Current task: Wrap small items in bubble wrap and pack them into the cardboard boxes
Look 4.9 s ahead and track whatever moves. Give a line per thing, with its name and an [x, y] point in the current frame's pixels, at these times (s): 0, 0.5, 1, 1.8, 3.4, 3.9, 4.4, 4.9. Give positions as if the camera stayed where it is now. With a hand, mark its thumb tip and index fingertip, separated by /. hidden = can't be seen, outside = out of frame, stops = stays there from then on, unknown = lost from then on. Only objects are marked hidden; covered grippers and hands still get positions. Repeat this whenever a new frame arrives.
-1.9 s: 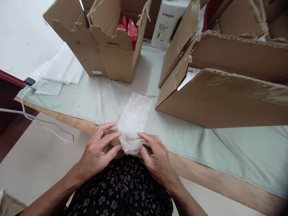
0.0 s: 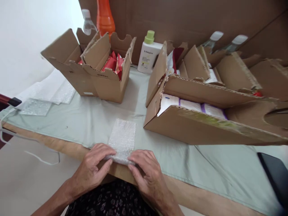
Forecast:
bubble wrap sheet: [122, 143] [114, 148] [166, 162] [167, 159] [202, 107] [195, 109] [204, 110] [204, 110]
cardboard box of white and purple packs: [205, 114] [205, 114] [205, 114] [205, 114] [205, 114] [205, 114] [205, 114] [202, 122]
left hand: [109, 158]/[117, 156] [89, 151]/[101, 154] [135, 171]/[144, 167] [142, 152]/[146, 142] [165, 88]/[166, 96] unknown
right hand: [132, 164]/[128, 162] [130, 133]/[128, 124] [189, 175]/[201, 167] [209, 178]/[206, 166] [259, 114]/[243, 115] [271, 114]/[274, 111] outside [243, 140]/[243, 118]

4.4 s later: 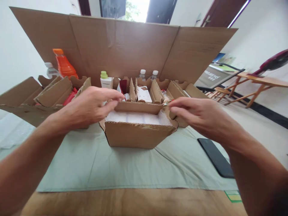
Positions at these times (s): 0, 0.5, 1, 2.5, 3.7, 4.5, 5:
bubble wrap sheet: [139, 118] [139, 118] [97, 137] [73, 125] [99, 96] [99, 90] [99, 90]
cardboard box of white and purple packs: [137, 127] [138, 127] [97, 143] [71, 133] [96, 103] [94, 97] [94, 97]
cardboard box of red snack bags: [65, 99] [65, 99] [65, 99] [65, 99] [65, 99] [65, 99] [61, 107]
right hand: [170, 109]/[169, 112] [156, 132]/[160, 118] [129, 154]/[139, 127] [96, 113]/[105, 100] [109, 133]/[107, 127] [93, 129]/[89, 122] [68, 116]/[64, 118]

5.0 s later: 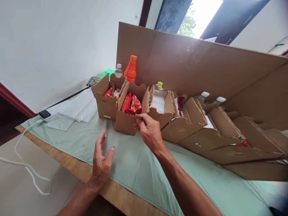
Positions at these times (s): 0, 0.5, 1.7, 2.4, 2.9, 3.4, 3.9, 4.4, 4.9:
cardboard box of red snack bags: [131, 109] [183, 196] hidden hidden [191, 152] stops
bubble wrap sheet: hidden hidden [60, 126] [55, 121] outside outside outside outside [153, 202]
left hand: [111, 146]/[104, 133] [123, 165]/[113, 141] [79, 121]/[79, 115] [64, 114]/[66, 114] outside [143, 166]/[139, 169] [169, 187]/[174, 180] outside [137, 204]/[144, 184]
right hand: [138, 120]/[133, 121] [241, 207]/[229, 188] unknown

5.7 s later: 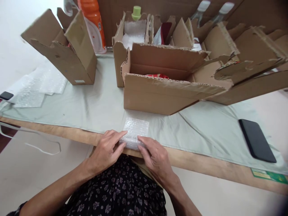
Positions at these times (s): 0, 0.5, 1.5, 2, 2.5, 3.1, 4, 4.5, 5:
cardboard box of red snack bags: [167, 82] [167, 82] [167, 82] [162, 86] [168, 79] [182, 119] [119, 110] [113, 97] [109, 87]
bubble wrap sheet: [135, 134] [136, 128] hidden hidden [183, 85] [197, 114] [133, 120] [124, 113] [116, 107]
left hand: [123, 142]/[128, 133] [121, 142]/[122, 136] [137, 106]/[130, 71] [135, 102]/[144, 97] [132, 102]/[116, 76] [138, 129]/[126, 113] [85, 100]/[84, 88] unknown
right hand: [143, 146]/[137, 138] [142, 139]/[137, 134] unknown

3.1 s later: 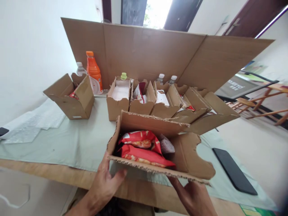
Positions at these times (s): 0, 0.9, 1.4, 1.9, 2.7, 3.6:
cardboard box of red snack bags: [155, 150] [105, 144] [102, 131] [99, 122] [96, 100] [96, 95]
bubble wrap sheet: [166, 145] [118, 153] [110, 145] [105, 139] hidden hidden
left hand: [121, 162]/[112, 146] [77, 135]/[78, 125] unknown
right hand: [165, 168]/[166, 174] [131, 178]/[134, 157] unknown

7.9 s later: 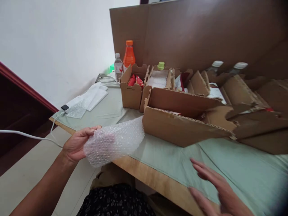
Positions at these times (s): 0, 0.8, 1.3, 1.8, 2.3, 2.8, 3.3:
bubble wrap sheet: [115, 142] [132, 191] [164, 164] [171, 160] [170, 160] [163, 161] [136, 157]
left hand: [97, 133]/[97, 132] [86, 154]/[110, 146] [139, 145]/[145, 149] [147, 164]/[156, 161] [149, 164]/[157, 156] [140, 149]/[140, 148] [121, 129]/[122, 118]
right hand: [196, 187]/[195, 167] [147, 186]/[152, 195] [198, 175]/[191, 175] [195, 180]/[188, 170] [221, 192]/[212, 182] [192, 171]/[190, 174] [146, 184]/[150, 161]

